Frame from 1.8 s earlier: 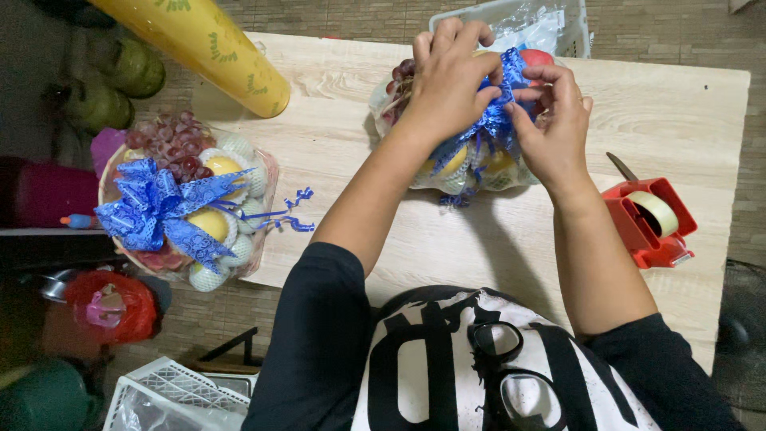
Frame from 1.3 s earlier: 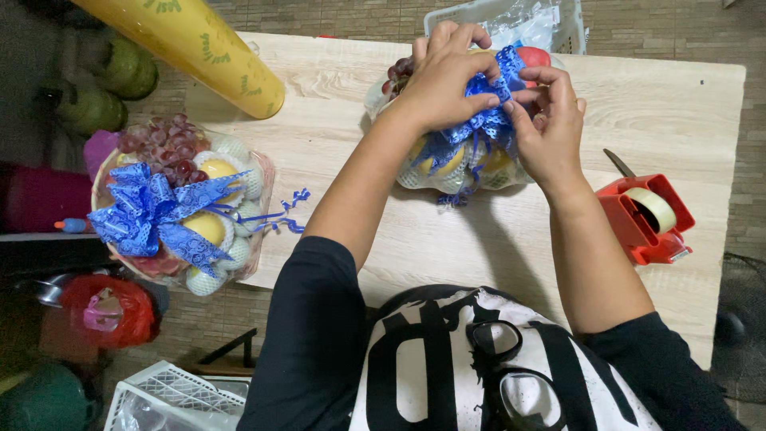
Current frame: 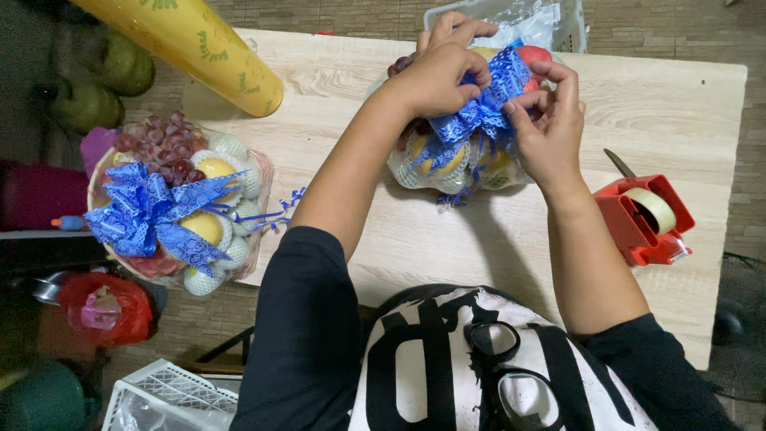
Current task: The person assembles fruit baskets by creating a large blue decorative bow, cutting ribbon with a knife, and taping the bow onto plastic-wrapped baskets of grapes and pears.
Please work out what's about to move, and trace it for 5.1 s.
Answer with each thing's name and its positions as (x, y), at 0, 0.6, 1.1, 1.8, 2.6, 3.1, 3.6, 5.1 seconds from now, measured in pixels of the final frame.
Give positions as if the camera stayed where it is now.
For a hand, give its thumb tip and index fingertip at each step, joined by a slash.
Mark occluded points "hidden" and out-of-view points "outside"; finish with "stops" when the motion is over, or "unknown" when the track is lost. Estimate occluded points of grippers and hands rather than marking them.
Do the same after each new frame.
large blue bow with curly tails: (491, 96) (487, 89) (481, 95) (472, 84) (477, 94) (467, 94) stops
left hand: (477, 97)/(483, 92) (470, 94)/(456, 77) (361, 137)/(356, 131) (468, 158)/(460, 111) (483, 154)/(468, 108) (484, 181)/(476, 142) (458, 167)/(438, 128) (477, 304)/(464, 281)
right hand: (507, 101)/(534, 69) (480, 118)/(481, 113) (598, 135)/(584, 137) (478, 153)/(483, 103) (677, 238)/(685, 238) (662, 240)/(663, 235) (659, 238)/(667, 230) (672, 261)/(708, 251)

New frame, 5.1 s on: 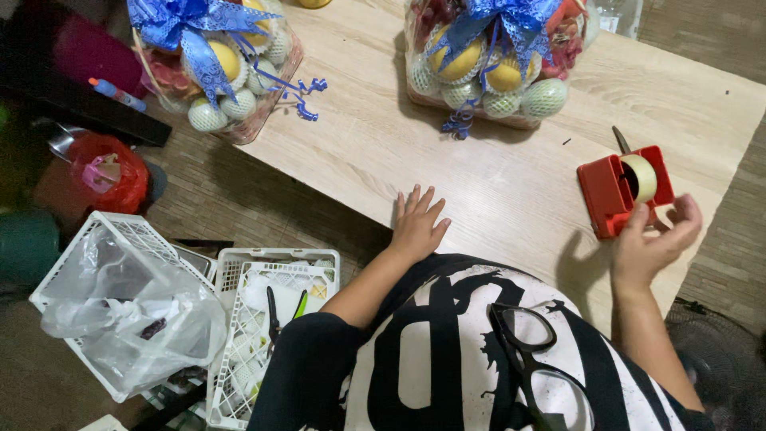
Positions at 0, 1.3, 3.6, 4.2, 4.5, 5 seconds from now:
large blue bow with curly tails: (500, 18) (505, 15) (478, 24) stops
thin curled blue ribbon strand: (297, 102) (297, 102) (272, 106) (278, 108) (280, 108) (262, 106)
left hand: (448, 218)/(444, 199) (348, 179)/(346, 171) (258, 113)/(254, 108) (270, 103)/(267, 104) (279, 101)/(276, 100) (273, 113)/(270, 110)
right hand: (642, 206)/(679, 196) (526, 225)/(528, 225) (637, 210)/(644, 223) (647, 224)/(649, 229) (641, 231)/(641, 229) (632, 216)/(636, 218)

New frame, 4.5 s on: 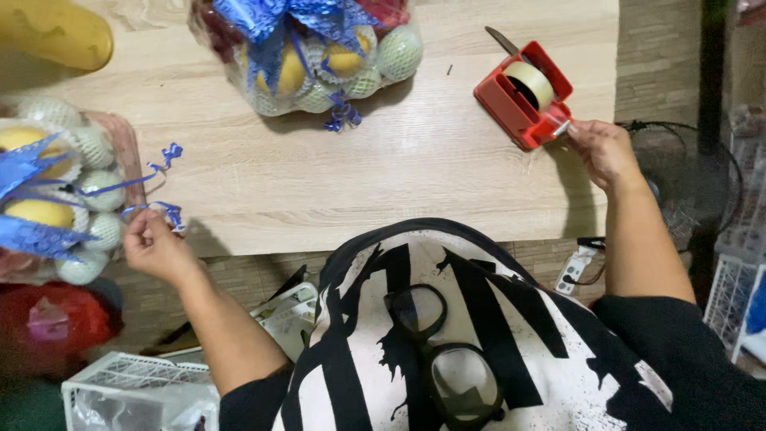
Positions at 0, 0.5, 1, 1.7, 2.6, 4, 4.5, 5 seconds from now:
thin curled blue ribbon strand: (158, 210) (137, 218) (154, 214) (153, 217) (100, 204) (111, 203) (155, 225) (162, 230)
left hand: (150, 211)/(147, 211) (154, 222)/(149, 222) (118, 215)/(114, 219) (66, 212)/(77, 215) (88, 219)/(83, 226) (94, 223)/(100, 230) (164, 251)/(160, 256) (305, 214)/(303, 209)
right hand: (569, 129)/(568, 126) (554, 118)/(559, 116) (547, 58)/(535, 70) (516, 201)/(507, 197) (101, 179)/(93, 170) (62, 213)/(74, 179) (189, 216)/(203, 193) (580, 118)/(586, 119)

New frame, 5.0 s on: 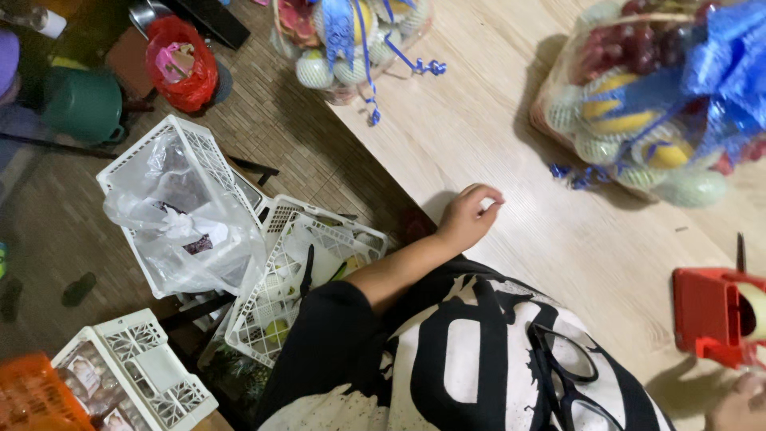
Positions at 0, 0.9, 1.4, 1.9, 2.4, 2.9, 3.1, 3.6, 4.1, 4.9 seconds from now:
thin curled blue ribbon strand: (420, 67) (420, 67) (420, 67) (420, 67) (413, 72) (419, 64) (414, 53) (405, 37) (409, 53) (417, 78)
left hand: (497, 205)/(502, 201) (506, 245)/(518, 244) (517, 235)/(530, 236) (478, 165)/(481, 153) (384, 41)/(381, 31) (396, 20)/(400, 22) (396, 23)/(401, 26) (402, 38)/(407, 42) (403, 39)/(408, 38) (451, 166)/(456, 160)
right hand: (758, 365)/(754, 370) (744, 342)/(753, 358) (744, 375)/(751, 378) (745, 375)/(749, 378) (698, 356)/(703, 343) (466, 66)/(481, 39) (403, 15)/outside (380, 16)/outside (379, 4)/outside (577, 250)/(589, 263)

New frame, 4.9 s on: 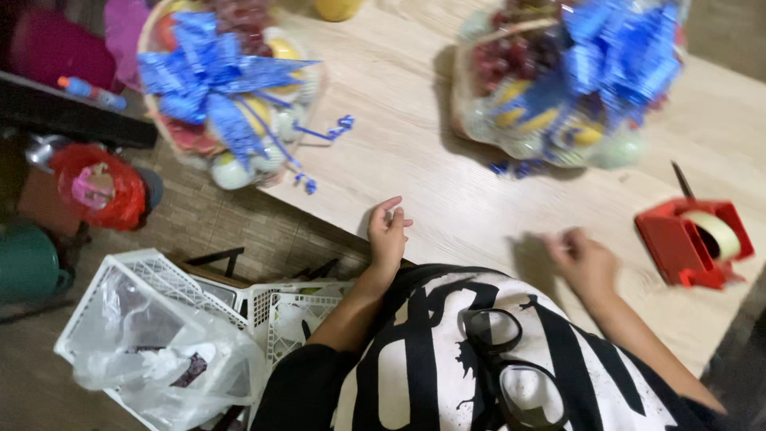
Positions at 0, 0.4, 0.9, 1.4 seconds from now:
left hand: (398, 208)/(400, 200) (524, 213)/(530, 205) (520, 237)/(525, 230) (507, 235)/(514, 228)
right hand: (545, 238)/(562, 244) (729, 278)/(745, 269) (712, 262)/(722, 262) (723, 270)/(726, 276)

